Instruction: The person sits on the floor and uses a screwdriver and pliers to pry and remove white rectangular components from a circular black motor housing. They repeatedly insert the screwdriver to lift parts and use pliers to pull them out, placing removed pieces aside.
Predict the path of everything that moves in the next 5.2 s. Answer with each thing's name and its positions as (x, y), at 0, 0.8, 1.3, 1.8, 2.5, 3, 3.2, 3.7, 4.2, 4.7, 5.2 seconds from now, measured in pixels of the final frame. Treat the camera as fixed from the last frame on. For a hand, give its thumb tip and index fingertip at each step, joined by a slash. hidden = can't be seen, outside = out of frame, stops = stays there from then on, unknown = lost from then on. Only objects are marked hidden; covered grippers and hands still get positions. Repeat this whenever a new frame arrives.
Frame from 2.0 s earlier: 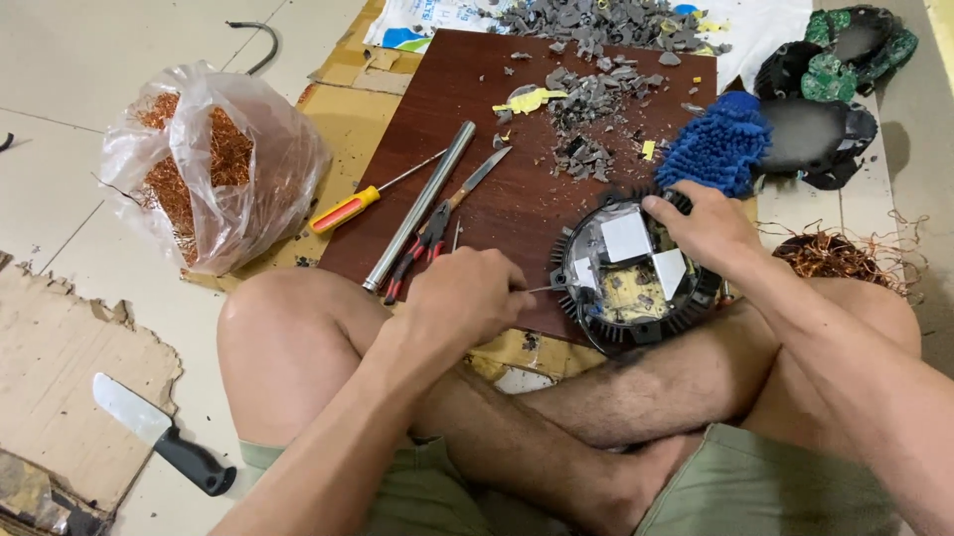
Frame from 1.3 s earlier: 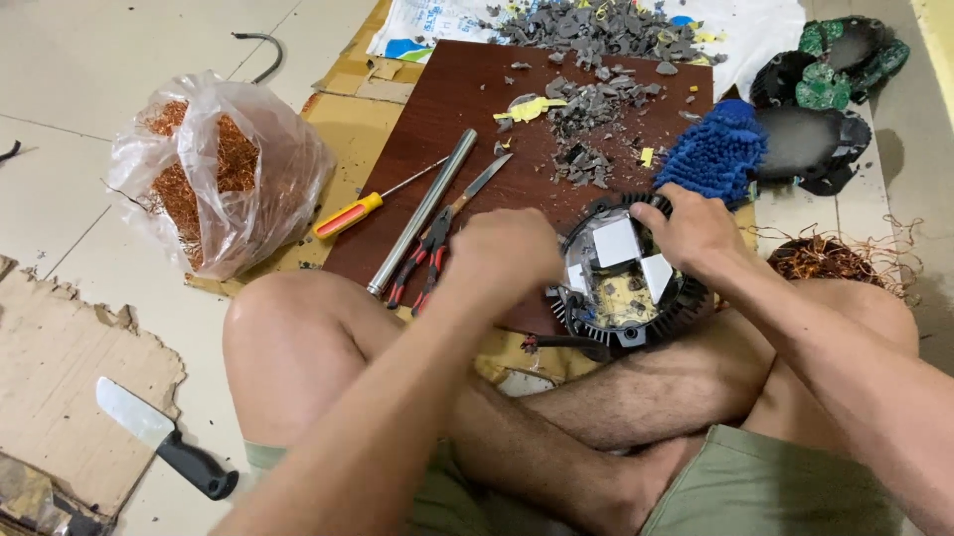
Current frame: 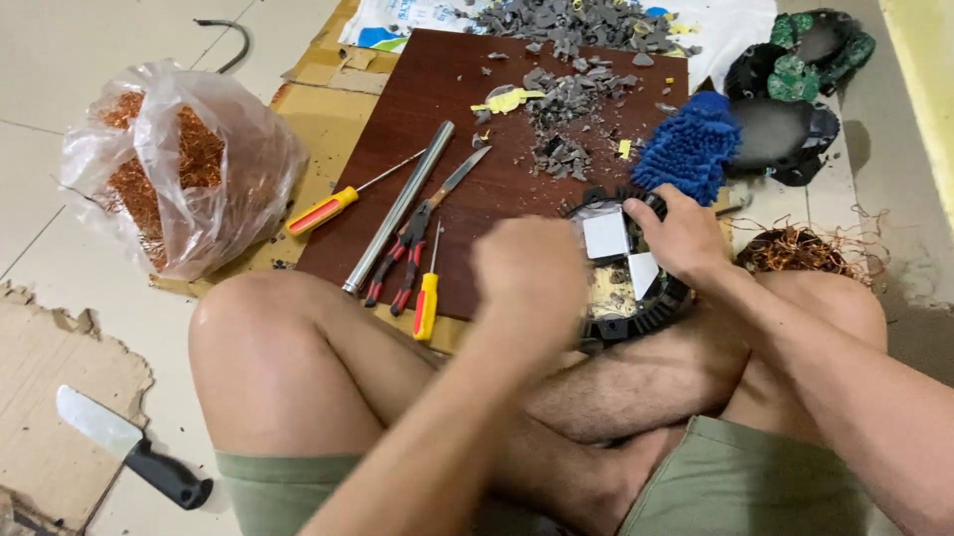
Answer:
blue-handled screwdriver: hidden hidden hidden (499, 263) (497, 279) (523, 308) stops
red and black pliers: (410, 244) (410, 244) (410, 244) (410, 244) (410, 244) (410, 244) (410, 244) (410, 244) (420, 235) (421, 228) (526, 255)
small white rectangular component: hidden hidden hidden hidden (587, 264) (542, 292) (542, 297) (538, 262) (631, 290) (617, 301) (618, 289)
left hand: (552, 270)/(545, 279) (591, 289)/(594, 296) (559, 314)/(554, 323) (496, 285)/(499, 279) (506, 290)/(492, 275) (543, 302)/(533, 297) (536, 295)/(533, 306) (530, 260)/(533, 267) (424, 253)/(397, 246) (411, 252)/(397, 251) (504, 277)/(494, 267)
right hand: (629, 201)/(649, 201) (645, 208)/(661, 216) (646, 220)/(666, 221) (586, 300)/(606, 283) (588, 273)/(598, 265) (555, 293)/(557, 288) (559, 296)/(558, 290) (541, 265)/(537, 272) (636, 290)/(635, 285) (606, 278)/(601, 289) (619, 287)/(603, 277)

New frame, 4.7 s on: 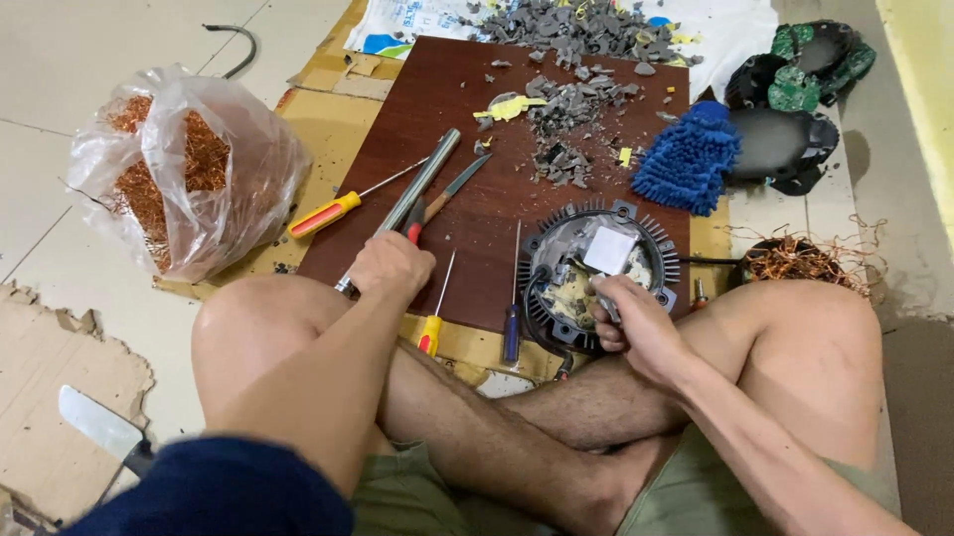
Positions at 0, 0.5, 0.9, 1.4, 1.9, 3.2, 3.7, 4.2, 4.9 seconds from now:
red and black pliers: (413, 231) (510, 255) (542, 292) (551, 305) (549, 311) (569, 307) (542, 287) (567, 304) (562, 319)
small white rectangular component: (605, 299) (605, 288) (621, 281) (618, 287) (616, 289) (634, 263) (614, 271) (620, 273) (615, 280)
left hand: (406, 256)/(392, 255) (496, 278)/(486, 269) (504, 311)/(502, 298) (506, 327)/(511, 308) (505, 336)/(511, 313) (549, 340)/(539, 329) (514, 304)/(513, 292) (533, 320)/(528, 307) (526, 326)/(526, 303)
right hand: (596, 278)/(592, 288) (609, 286)/(594, 277) (608, 287)/(609, 276) (605, 285)/(605, 279) (603, 287)/(603, 281) (626, 248)/(621, 276) (620, 291)/(622, 274) (625, 293)/(621, 272) (627, 303)/(602, 290)

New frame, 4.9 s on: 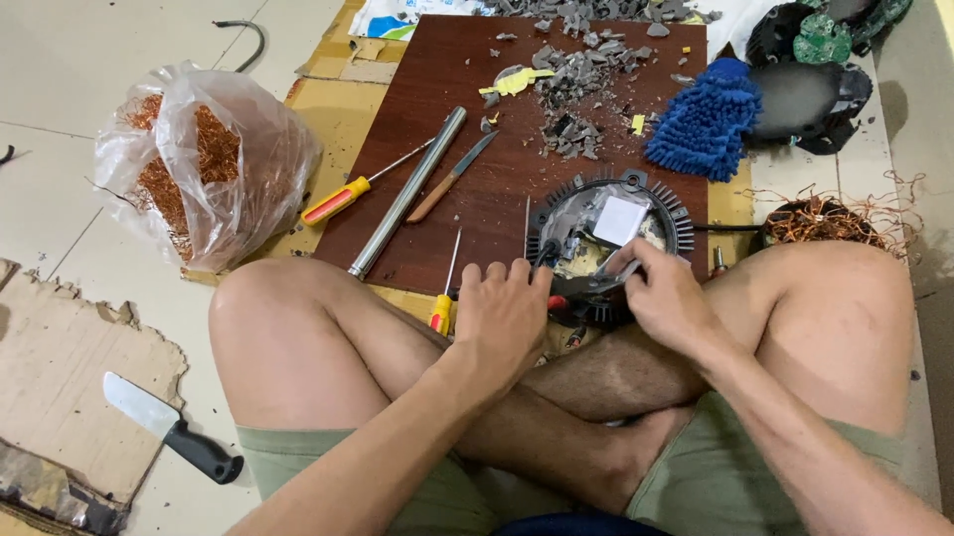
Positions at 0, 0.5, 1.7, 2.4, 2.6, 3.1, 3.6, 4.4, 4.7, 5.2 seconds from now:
red and black pliers: (560, 302) (552, 309) (620, 308) (589, 296) (591, 304) (594, 308) (570, 304) (619, 310) (622, 312) (642, 328)
small white rectangular component: (622, 261) (618, 255) hidden (628, 269) (626, 268) (623, 251) (651, 250) (668, 271) (669, 274) (677, 274)
left hand: (531, 311)/(530, 288) (530, 327)/(520, 308) (652, 302)/(655, 320) (586, 324)/(564, 324) (589, 332)/(568, 331) (588, 334)/(572, 331) (564, 327)/(544, 328) (590, 336)/(584, 313) (591, 324)/(587, 303) (647, 372)/(622, 375)
right hand: (635, 284)/(609, 271) (618, 281)/(602, 248) (629, 247)/(638, 290) (632, 266)/(632, 269) (633, 269)/(630, 271) (639, 260)/(627, 254) (672, 222)/(622, 227) (694, 236)/(677, 240) (694, 237)/(679, 241) (695, 236)/(681, 247)

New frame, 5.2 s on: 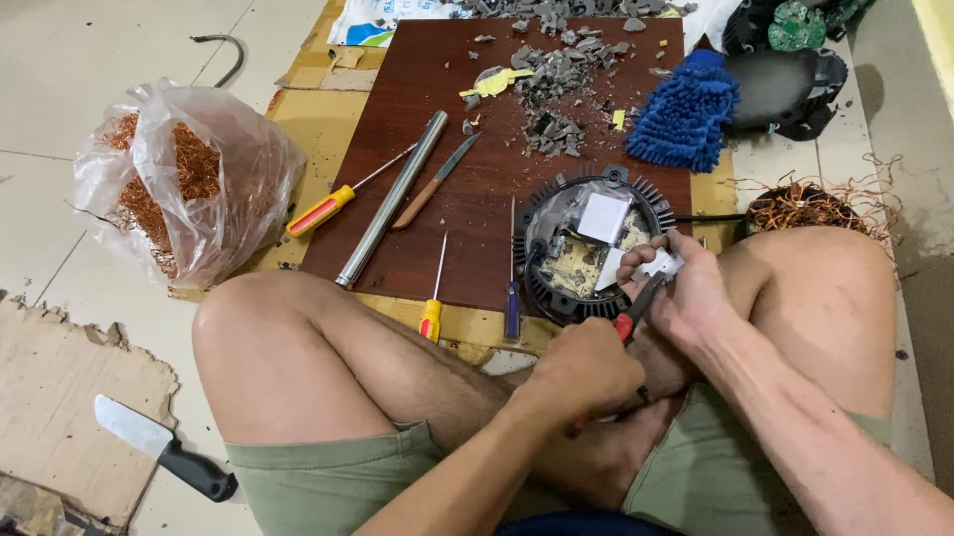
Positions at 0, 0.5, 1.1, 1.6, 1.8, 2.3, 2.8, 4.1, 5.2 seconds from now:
red and black pliers: (626, 322) (608, 313) (607, 320) (615, 339) (615, 347) (618, 343) (602, 320) (624, 341) (553, 280)
small white rectangular component: (659, 266) (654, 263) (648, 267) (652, 274) (652, 276) (659, 268) (647, 275) hidden (642, 276)
left hand: (632, 365)/(610, 370) (592, 336)/(570, 326) (575, 325)/(570, 324) (629, 376)/(609, 387) (640, 369)/(630, 392) (653, 378)/(641, 389) (578, 357)/(566, 338) (650, 358)/(647, 379) (575, 296)/(558, 296)
right hand: (675, 228)/(662, 239) (681, 221)/(657, 233) (654, 224)/(639, 246) (656, 227)/(640, 250) (650, 236)/(647, 252) (671, 229)/(662, 241) (662, 232)/(649, 248) (642, 251)/(655, 260) (643, 265)/(644, 255)

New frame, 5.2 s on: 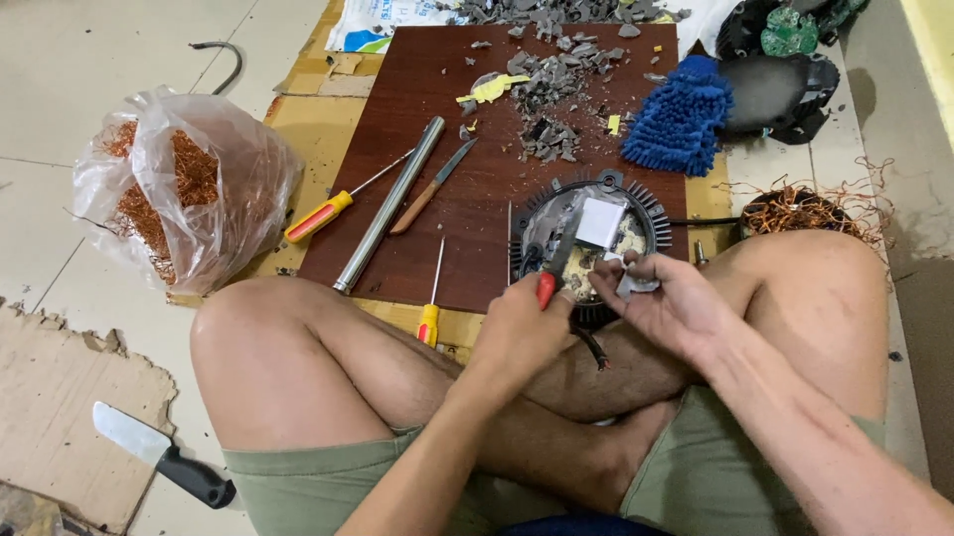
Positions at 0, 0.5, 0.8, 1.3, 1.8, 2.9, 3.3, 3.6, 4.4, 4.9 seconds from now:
round black finned motor housing: (590, 249) (590, 249) (590, 249) (580, 247) (572, 233) (585, 227) (553, 253) (550, 259) (562, 254) (571, 246)
yellow and red screwdriver: (431, 308) (431, 308) (431, 308) (431, 308) (431, 308) (447, 263) (508, 308) (503, 327) (502, 299) (509, 292)
red and black pliers: (549, 283) (470, 295) (476, 292) (408, 247) (406, 255) (379, 270) stops
small white rectangular component: (638, 278) (842, 181) hidden hidden hidden hidden hidden hidden hidden hidden
left hand: (571, 298)/(555, 298) (487, 292)/(500, 309) (500, 296)/(503, 309) (427, 257)/(398, 257) (432, 259)/(404, 260) (459, 278)/(439, 275) (521, 324)/(506, 304) (506, 342)/(503, 332) (490, 307)/(506, 307) (502, 304)/(508, 297)
right hand: (638, 267)/(640, 257) (827, 145)/(814, 154) (739, 176)/(749, 156) (607, 235)/(646, 211) (608, 232)/(662, 164) (605, 246)/(663, 192) (584, 270)/(628, 202) (582, 271)/(622, 193) (591, 262)/(627, 196) (593, 253)/(635, 193)

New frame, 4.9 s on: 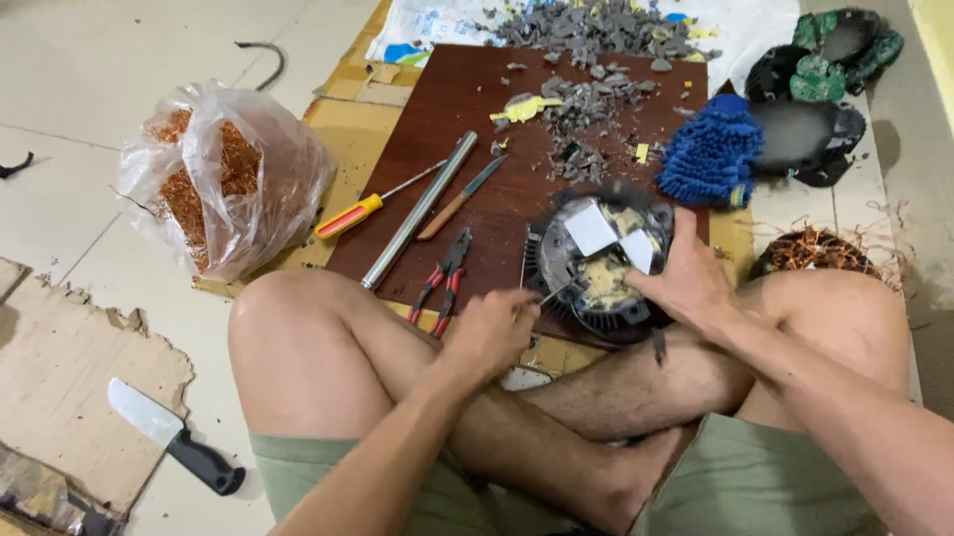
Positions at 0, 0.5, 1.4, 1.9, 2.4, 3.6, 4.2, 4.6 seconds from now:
yellow and red screwdriver: (543, 301) (544, 302) (548, 304) (440, 263) (445, 265) (486, 276) stops
red and black pliers: (447, 272) (447, 272) (447, 272) (447, 272) (447, 272) (450, 261) hidden (562, 325)
left hand: (534, 312)/(537, 306) (528, 296)/(531, 301) (536, 322)/(549, 311) (454, 276)/(446, 255) (468, 301)/(458, 278) (449, 282)/(421, 279) (502, 251)/(497, 239) (575, 389)/(564, 378)
right hand: (622, 271)/(666, 217) (615, 266)/(660, 209) (617, 274)/(666, 214) (585, 298)/(596, 284) (592, 294)/(600, 288) (644, 230)/(677, 252) (646, 266)/(676, 272) (661, 237)/(693, 253)

